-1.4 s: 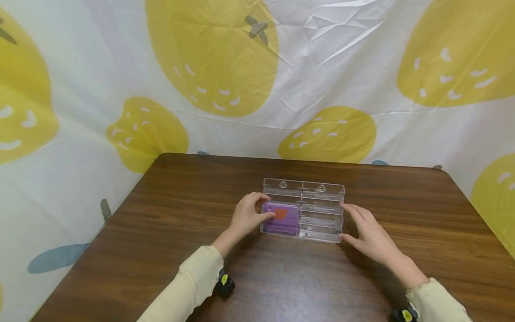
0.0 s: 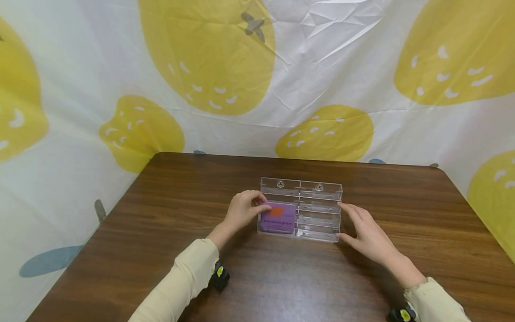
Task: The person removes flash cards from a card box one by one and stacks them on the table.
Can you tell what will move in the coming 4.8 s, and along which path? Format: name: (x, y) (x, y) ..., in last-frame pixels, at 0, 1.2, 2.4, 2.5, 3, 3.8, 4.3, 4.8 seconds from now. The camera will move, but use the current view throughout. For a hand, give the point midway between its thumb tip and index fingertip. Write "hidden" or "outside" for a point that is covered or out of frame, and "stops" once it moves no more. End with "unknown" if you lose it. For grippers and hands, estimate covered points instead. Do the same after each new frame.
purple parallelogram flash card: (278, 216) (277, 215) (275, 208) (275, 208) (273, 205) (262, 211) (247, 221) (235, 232)
left hand: (270, 203) (268, 200) (265, 191) (265, 190) (263, 188) (252, 194) (239, 201) (229, 212)

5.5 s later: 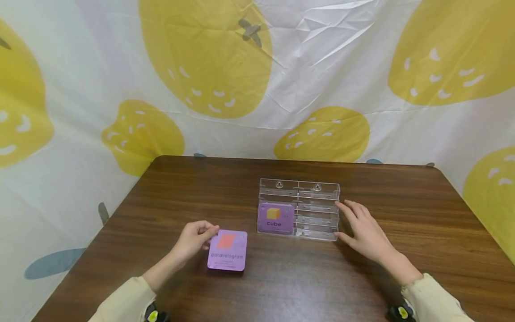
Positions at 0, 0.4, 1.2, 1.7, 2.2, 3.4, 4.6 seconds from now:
purple parallelogram flash card: (227, 250) (227, 257) (229, 261) stops
left hand: (223, 227) (224, 233) (226, 238) (226, 238) (224, 237) (236, 219) (260, 203)

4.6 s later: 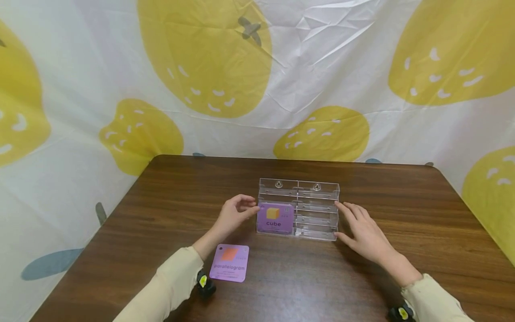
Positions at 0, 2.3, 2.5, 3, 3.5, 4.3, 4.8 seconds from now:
purple cube flash card: (275, 218) (276, 213) (277, 211) (276, 208) (276, 208) (253, 228) (237, 240)
left hand: (260, 203) (263, 201) (264, 200) (262, 197) (262, 197) (243, 212) (229, 222)

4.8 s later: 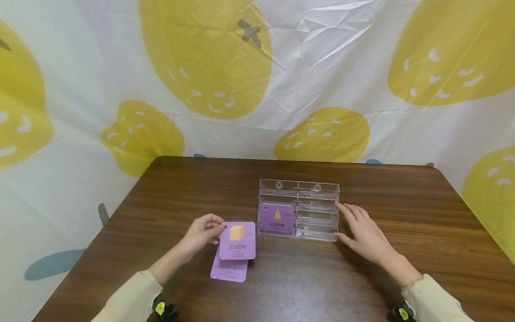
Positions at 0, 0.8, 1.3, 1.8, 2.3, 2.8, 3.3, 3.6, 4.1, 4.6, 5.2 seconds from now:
purple cube flash card: (237, 241) (229, 257) (230, 261) stops
left hand: (230, 222) (224, 235) (225, 238) (225, 241) (225, 241) (224, 240) (225, 235) (229, 223) (238, 213) (250, 207) (264, 207)

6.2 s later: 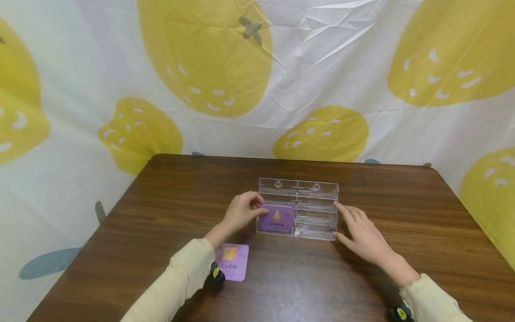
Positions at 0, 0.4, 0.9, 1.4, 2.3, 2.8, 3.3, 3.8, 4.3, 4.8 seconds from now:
purple cone flash card: (276, 219) (277, 219) (274, 216) (274, 210) (271, 207) (265, 211) (256, 216) (243, 223) (232, 236) (230, 249)
left hand: (268, 206) (269, 204) (267, 198) (264, 194) (259, 192) (254, 195) (245, 200) (235, 204) (225, 216) (224, 226)

